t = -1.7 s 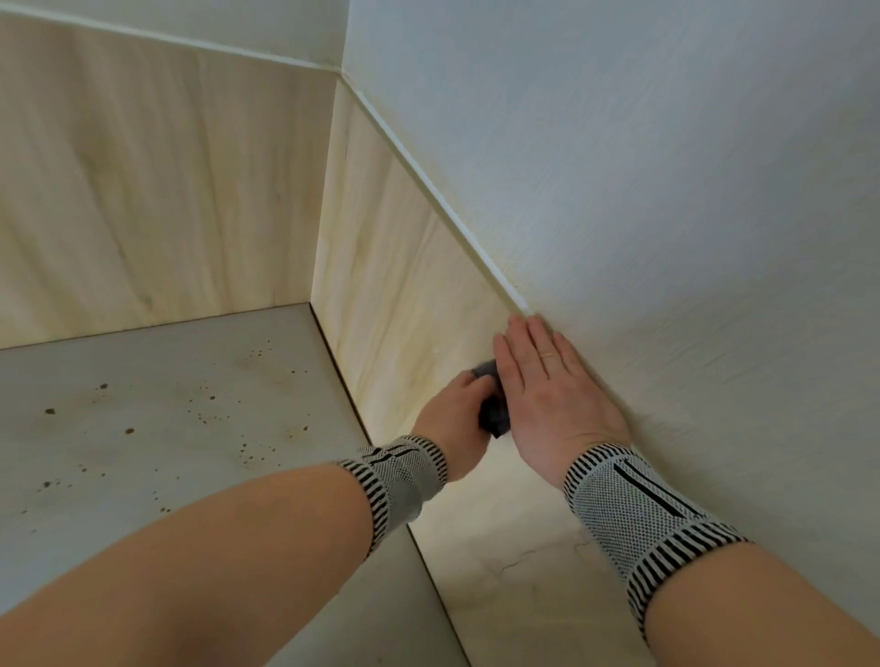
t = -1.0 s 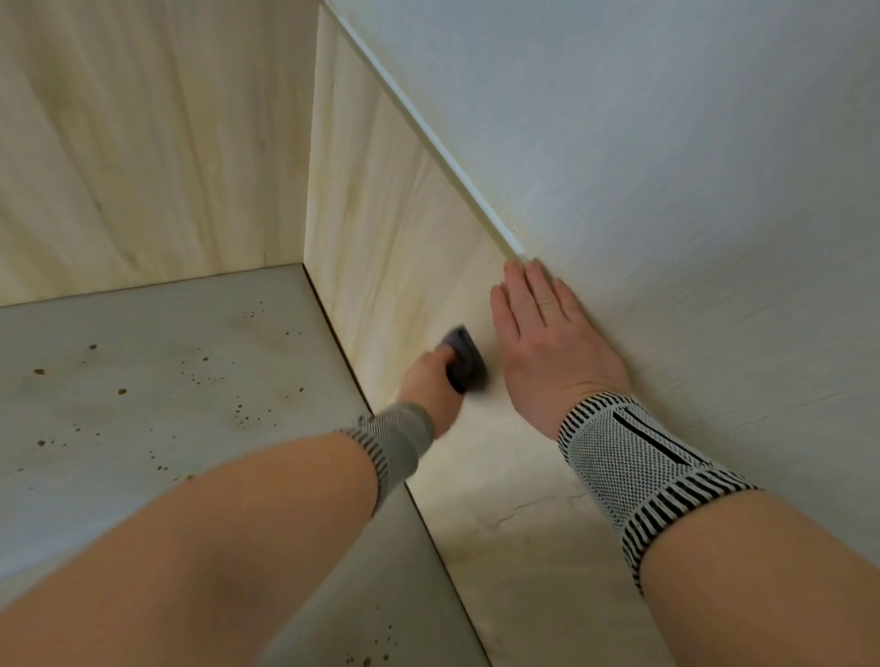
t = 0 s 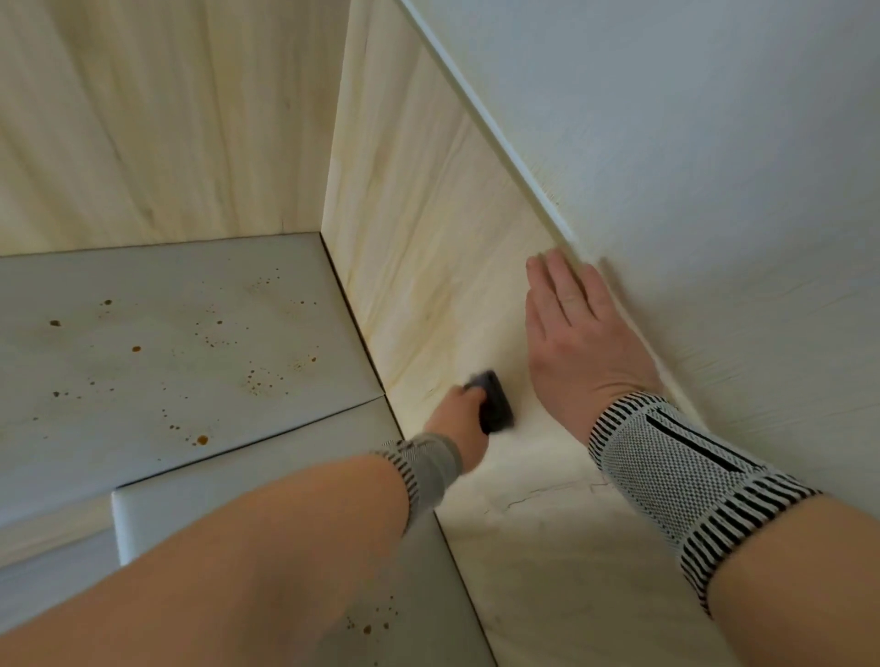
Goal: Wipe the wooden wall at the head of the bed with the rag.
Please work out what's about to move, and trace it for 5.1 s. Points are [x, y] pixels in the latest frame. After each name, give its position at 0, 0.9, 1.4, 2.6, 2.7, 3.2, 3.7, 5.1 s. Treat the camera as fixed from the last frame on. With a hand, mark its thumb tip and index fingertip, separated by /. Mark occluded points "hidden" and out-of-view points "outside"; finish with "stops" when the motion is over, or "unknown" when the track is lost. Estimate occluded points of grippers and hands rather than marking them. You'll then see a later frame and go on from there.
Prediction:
dark gray rag: [492, 402] [467, 369] [464, 361] [442, 370] [425, 324] [393, 366] [389, 394] [505, 381]
left hand: [477, 419]/[484, 393] [456, 385]/[464, 361] [458, 371]/[464, 361] [434, 378]/[439, 368] [417, 344]/[421, 323] [391, 371]/[385, 355] [383, 397]/[380, 383] [512, 364]/[508, 340]
right hand: [535, 326]/[537, 279] [473, 346]/[472, 297] [481, 343]/[483, 318] [432, 361]/[437, 331] [430, 362]/[436, 334] [401, 381]/[412, 353] [397, 402]/[404, 378] [534, 420]/[527, 390]

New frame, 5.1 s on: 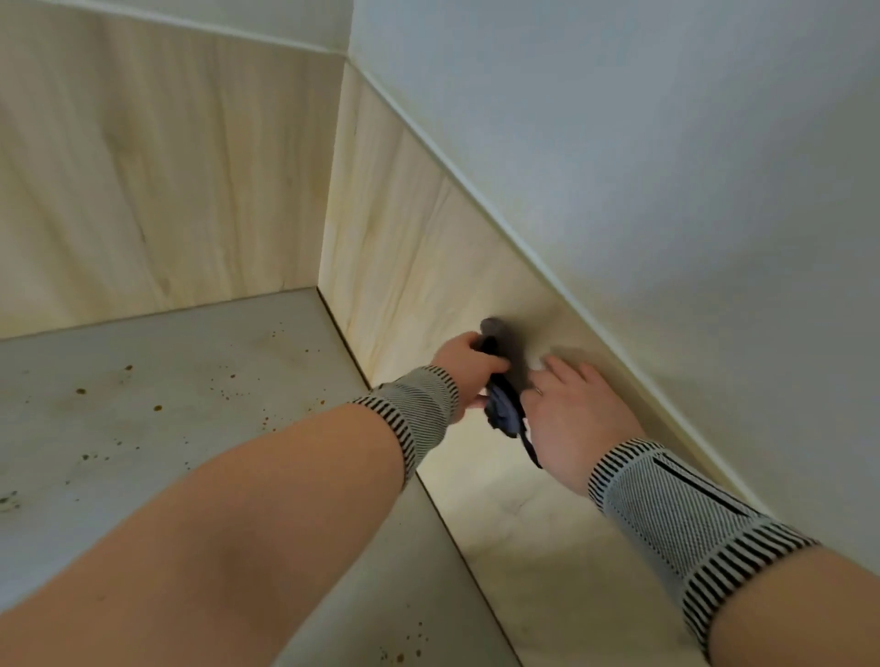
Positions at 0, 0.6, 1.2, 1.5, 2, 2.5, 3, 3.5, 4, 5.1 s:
dark gray rag: [500, 385] [480, 475] [365, 361] [383, 313] [492, 240] [469, 216] [447, 218] [438, 221] [426, 195] [355, 97]
left hand: [504, 370]/[498, 352] [482, 444]/[474, 453] [376, 347]/[385, 340] [394, 293]/[406, 307] [435, 222]/[430, 212] [379, 152]/[400, 106] [358, 151]/[401, 107] [355, 153]/[402, 107] [357, 152]/[403, 109] [295, 114]/[316, 64]
right hand: [528, 407]/[519, 387] [467, 492]/[492, 451] [385, 346]/[392, 338] [354, 353]/[381, 328] [492, 279]/[489, 260] [450, 247]/[444, 204] [431, 254]/[434, 229] [420, 247]/[423, 223] [411, 223]/[414, 197] [335, 114]/[348, 112]

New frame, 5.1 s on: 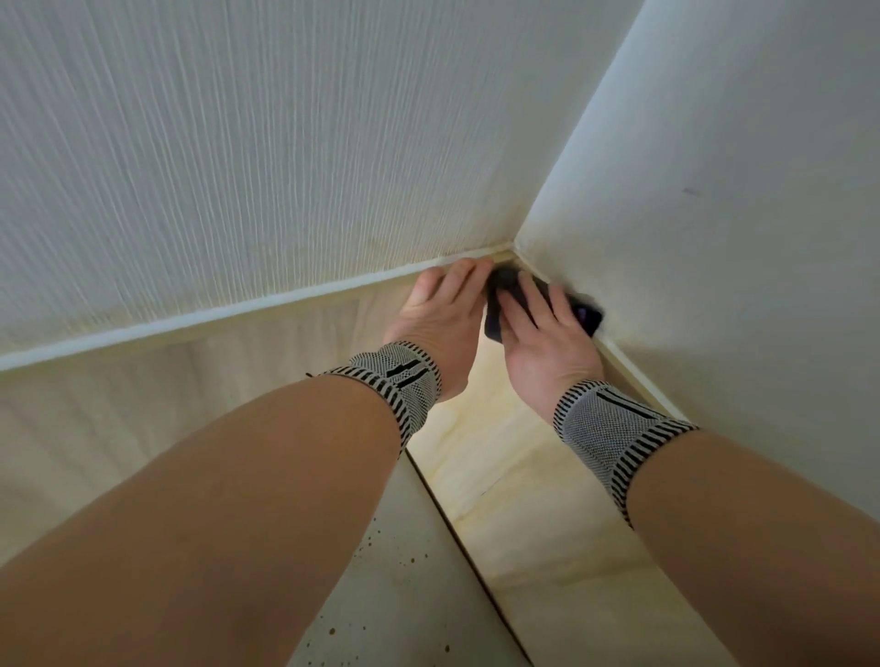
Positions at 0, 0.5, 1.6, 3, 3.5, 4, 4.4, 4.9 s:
dark gray rag: [532, 305] [511, 374] [538, 397] [644, 521] [721, 539] outside outside outside
left hand: [451, 343]/[481, 267] [450, 341]/[472, 276] [455, 341]/[467, 300] [542, 533]/[571, 454] [578, 581]/[610, 498] [608, 654]/[660, 570] outside/[647, 614] outside/[615, 590]
right hand: [513, 343]/[509, 311] [503, 400]/[501, 387] [535, 433]/[526, 413] [648, 570]/[629, 532] [730, 631]/[706, 579] outside outside outside

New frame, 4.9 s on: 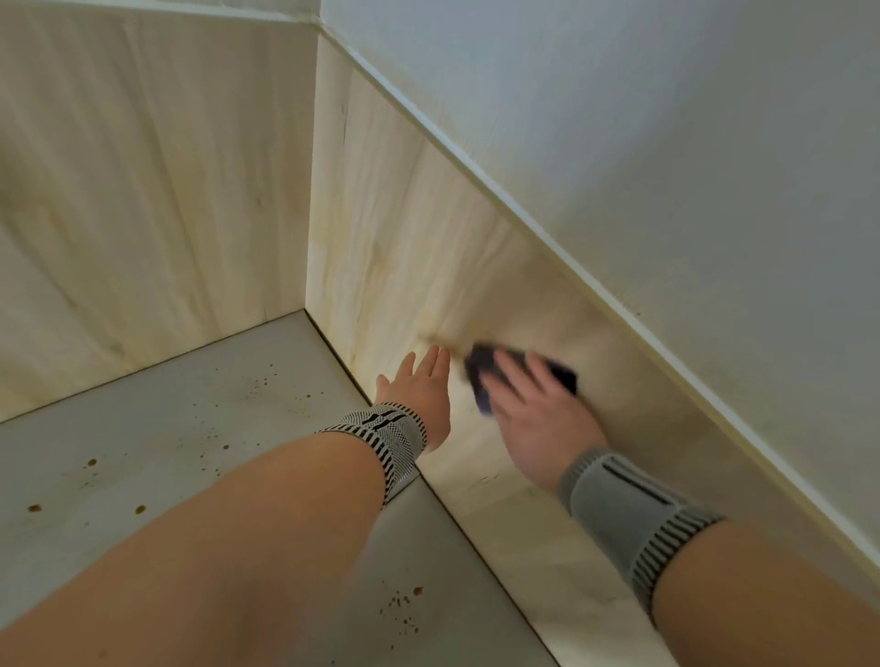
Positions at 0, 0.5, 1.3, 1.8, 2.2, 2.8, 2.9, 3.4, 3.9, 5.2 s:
dark gray rag: [512, 378] [474, 397] [476, 352] [452, 314] [431, 326] [418, 379] [407, 340] [399, 383] [377, 394] [391, 335]
left hand: [416, 414]/[440, 344] [398, 411]/[413, 347] [401, 373]/[423, 306] [392, 407]/[405, 345] [386, 402]/[398, 346] [363, 435]/[375, 381] [360, 443]/[371, 389] [352, 461]/[349, 408] [345, 471]/[347, 415] [382, 385]/[369, 334]
right hand: [495, 415]/[476, 383] [462, 422]/[463, 412] [462, 372]/[459, 353] [433, 342]/[427, 312] [417, 351]/[407, 326] [407, 403]/[407, 390] [397, 372]/[392, 350] [386, 411]/[382, 390] [375, 431]/[368, 415] [375, 366]/[371, 341]

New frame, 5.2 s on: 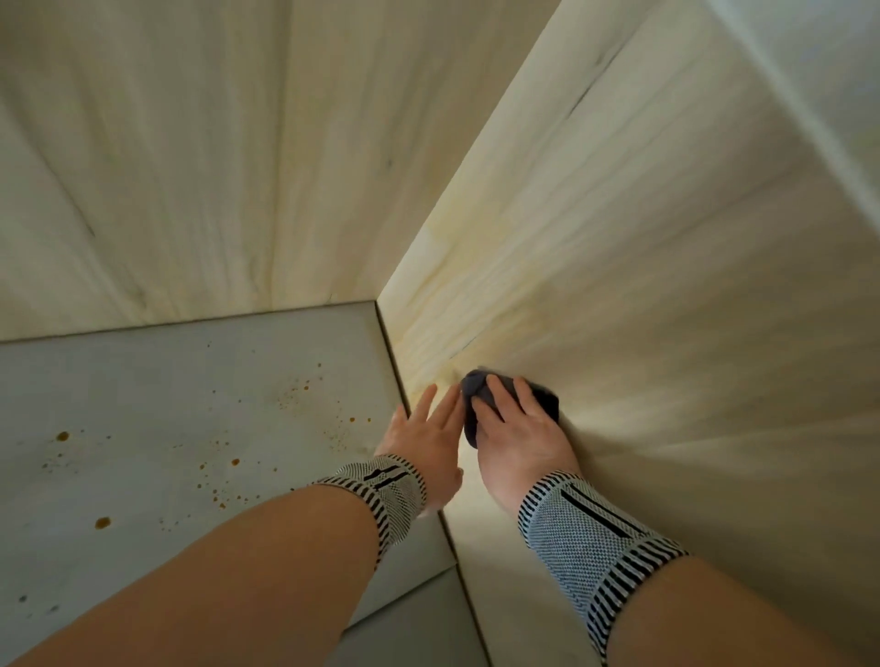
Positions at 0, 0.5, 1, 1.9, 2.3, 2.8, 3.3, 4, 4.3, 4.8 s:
dark gray rag: [502, 404] [699, 342] [704, 194] [534, 98] [446, 225] [392, 300] [396, 322] [392, 302] [419, 391] [435, 288]
left hand: [463, 462]/[466, 385] [584, 416]/[602, 303] [585, 314]/[583, 197] [450, 244]/[455, 166] [360, 351]/[358, 291] [342, 396]/[335, 331] [341, 394]/[335, 330] [337, 392]/[334, 330] [342, 389]/[335, 328] [373, 372]/[378, 312]
right hand: [471, 444]/[468, 399] [647, 392]/[627, 310] [632, 261]/[628, 155] [488, 139]/[488, 88] [422, 257]/[416, 219] [373, 325]/[376, 312] [390, 357]/[388, 345] [375, 332]/[378, 325] [407, 429]/[401, 412] [415, 324]/[408, 293]

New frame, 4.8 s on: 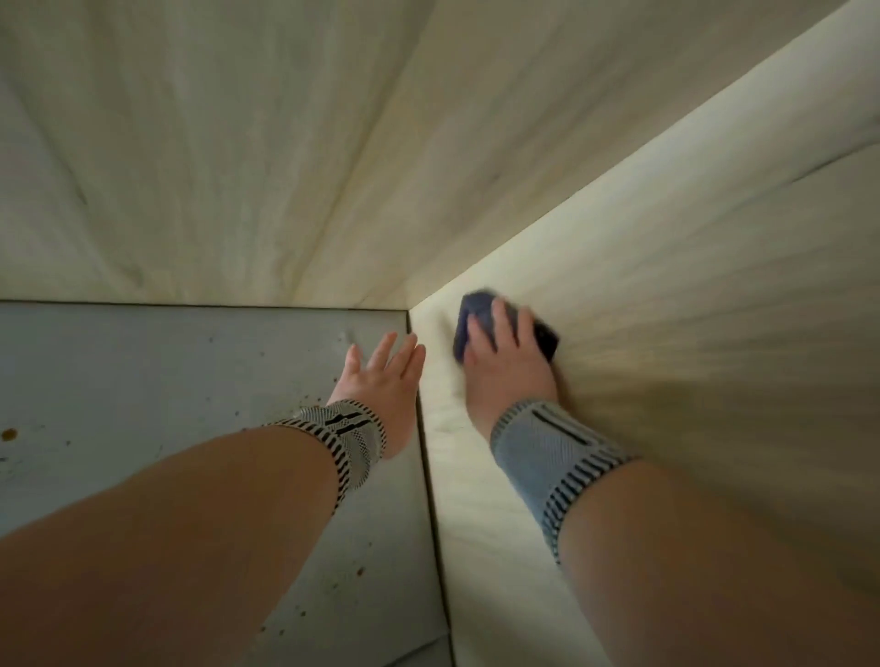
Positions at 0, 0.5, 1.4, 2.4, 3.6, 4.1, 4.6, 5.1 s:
dark gray rag: [498, 329] [775, 241] outside [462, 429] [455, 524] [480, 449] [714, 428] outside
left hand: [401, 408]/[419, 338] [606, 378]/[633, 263] [709, 625]/[801, 496] [363, 503]/[395, 444] [360, 514]/[387, 444] [388, 494]/[413, 437] [586, 496]/[611, 392] outside
right hand: [467, 370]/[462, 326] [690, 306]/[676, 224] outside [432, 467]/[432, 427] [454, 572]/[441, 541] [451, 485]/[447, 441] [645, 490]/[636, 395] outside

